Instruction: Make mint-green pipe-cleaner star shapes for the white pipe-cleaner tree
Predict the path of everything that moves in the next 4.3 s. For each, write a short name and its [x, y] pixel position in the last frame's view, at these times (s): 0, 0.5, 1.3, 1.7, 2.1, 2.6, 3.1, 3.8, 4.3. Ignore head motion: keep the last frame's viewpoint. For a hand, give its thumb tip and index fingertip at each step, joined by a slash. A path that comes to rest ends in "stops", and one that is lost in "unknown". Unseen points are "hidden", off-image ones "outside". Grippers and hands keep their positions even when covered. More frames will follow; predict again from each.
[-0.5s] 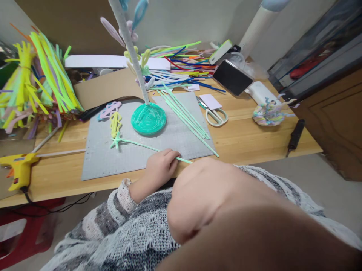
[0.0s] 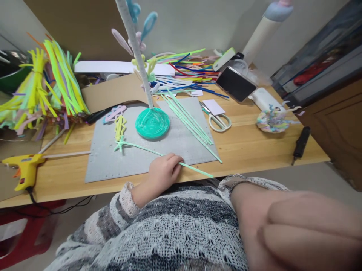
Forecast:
mint-green pipe cleaner with star end: [158, 154] [151, 154] [139, 152] [135, 152] stops
mint-green pipe cleaner: hidden hidden [193, 124] [195, 141] [206, 135] [206, 138] [206, 140] [206, 141] [207, 143]
left hand: [179, 164]/[182, 163] [178, 162]/[182, 160] [182, 141]/[185, 149] [172, 133]/[179, 137] [163, 129]/[172, 133] [170, 133]/[170, 134] [171, 132]/[170, 133] [171, 136]/[171, 137] [170, 142]/[174, 140]

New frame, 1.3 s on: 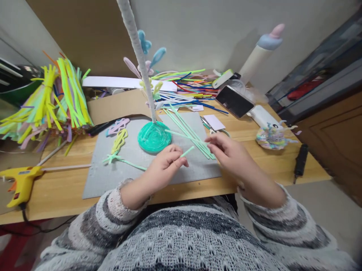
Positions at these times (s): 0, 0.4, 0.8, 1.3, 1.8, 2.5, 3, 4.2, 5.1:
mint-green pipe cleaner with star end: [141, 169] [138, 168] [136, 171] [138, 169] [138, 169] [137, 168] [137, 170] [133, 169] [126, 166]
mint-green pipe cleaner: [195, 140] [197, 157] [208, 152] [209, 156] [209, 158] [209, 159] [210, 161] [205, 162] [203, 186]
left hand: [185, 159]/[188, 167] [175, 149]/[182, 154] [166, 145]/[175, 149] [173, 150]/[173, 150] [174, 149]/[173, 149] [174, 152]/[174, 153] [173, 158]/[177, 156] [171, 160]/[173, 160] [172, 173]/[171, 176]
right hand: [208, 146]/[203, 144] [192, 159]/[186, 151] [178, 144]/[174, 145] [177, 148]/[175, 149] [176, 151]/[174, 153] [175, 149]/[177, 156] [174, 148]/[176, 155] [174, 159]/[178, 161] [176, 172]/[182, 173]

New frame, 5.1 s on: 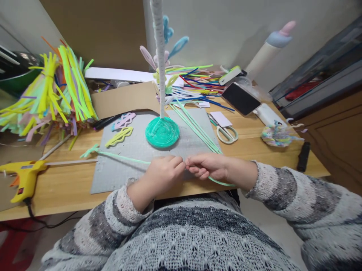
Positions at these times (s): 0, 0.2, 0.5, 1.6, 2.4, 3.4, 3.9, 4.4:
mint-green pipe cleaner with star end: [136, 161] [134, 163] [134, 165] [135, 165] [134, 169] [112, 174] [118, 166] [158, 157]
mint-green pipe cleaner: [215, 181] [205, 169] [225, 160] [210, 188] [230, 147] [208, 160] [228, 164] [285, 146]
left hand: [183, 168]/[181, 171] [180, 169]/[180, 174] [179, 169]/[177, 173] [181, 167]/[177, 173] [183, 165]/[186, 160] [194, 162]/[200, 159] [215, 177]/[219, 163] [141, 159]/[144, 156]
right hand: [186, 167]/[194, 168] [186, 170]/[192, 173] [186, 168]/[189, 172] [185, 169]/[189, 173] [192, 158]/[190, 160] [215, 161]/[211, 166] [263, 146]/[265, 151] outside

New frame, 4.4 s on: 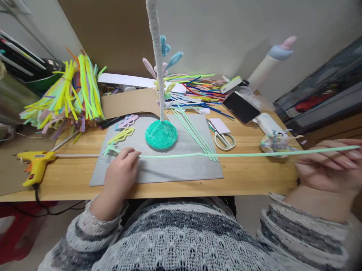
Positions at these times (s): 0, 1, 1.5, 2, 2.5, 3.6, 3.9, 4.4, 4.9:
mint-green pipe cleaner with star end: [153, 157] [133, 112] [130, 106] [124, 103] [129, 104] [132, 104] stops
mint-green pipe cleaner: [271, 154] [158, 163] [152, 156] [157, 155] [138, 150] [140, 151] [140, 151] [139, 151] [141, 155]
mint-green pipe cleaner: hidden hidden [184, 126] [192, 149] [201, 147] [200, 158] stops
left hand: [138, 157]/[141, 155] [186, 170]/[188, 176] [178, 156]/[184, 163] [160, 140]/[170, 144] [167, 145]/[171, 140] [173, 149]/[169, 148] [173, 148]/[168, 147] [170, 150]/[170, 151] [169, 156]/[175, 152]
right hand: outside [207, 125]/[198, 132] [187, 129]/[188, 131] [211, 152]/[216, 157] [177, 139]/[173, 143] [171, 147]/[172, 153] [172, 146]/[172, 152] [172, 148]/[172, 153] [173, 144]/[174, 152]

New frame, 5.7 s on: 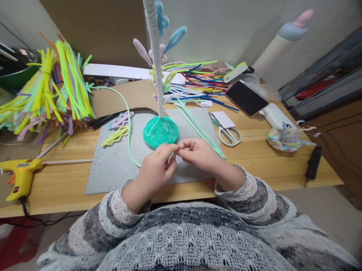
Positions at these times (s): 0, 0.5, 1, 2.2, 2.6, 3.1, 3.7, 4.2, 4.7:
mint-green pipe cleaner with star end: [123, 98] [123, 97] [123, 98] [113, 105] [113, 106] stops
mint-green pipe cleaner: [206, 159] [203, 159] [204, 158] [232, 170] [208, 178] [212, 198] [211, 196] [202, 180] [210, 198]
left hand: [172, 158]/[181, 149] [172, 157]/[177, 153] [174, 157]/[178, 155] [178, 169]/[175, 173] [178, 171]/[176, 176] [180, 171]/[175, 175] [179, 173]/[176, 179] [179, 176]/[177, 181] [184, 175]/[178, 178]
right hand: [176, 152]/[181, 156] [177, 153]/[181, 158] [180, 156]/[183, 159] [184, 168]/[188, 173] [184, 178]/[191, 180] [183, 171]/[191, 173] [185, 170]/[189, 174] [185, 179]/[195, 180] [185, 175]/[191, 178]

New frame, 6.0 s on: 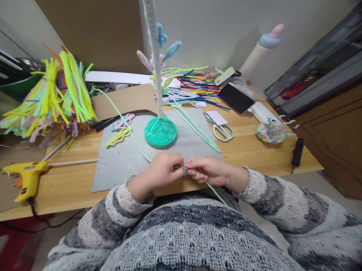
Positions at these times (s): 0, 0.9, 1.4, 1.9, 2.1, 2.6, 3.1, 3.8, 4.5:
mint-green pipe cleaner with star end: [116, 109] [135, 106] [137, 102] [137, 103] [138, 101] [139, 102] [125, 129] [171, 160] [168, 131]
mint-green pipe cleaner: [148, 159] [182, 135] [181, 126] [181, 130] [180, 130] [179, 134] [168, 167] [189, 204] [217, 163]
mint-green pipe cleaner: [210, 187] [245, 157] [235, 148] [232, 155] [233, 156] [228, 162] [242, 175] [227, 197] [219, 191]
left hand: [181, 168]/[179, 172] [120, 116]/[102, 96] [122, 88]/[113, 86] unknown
right hand: [186, 166]/[190, 169] [273, 165]/[274, 167] [263, 160]/[260, 160] [259, 166]/[258, 168] [257, 167]/[255, 168] [252, 169]/[250, 172] [279, 180]/[278, 185] [167, 138]/[169, 134] [169, 133]/[168, 133]

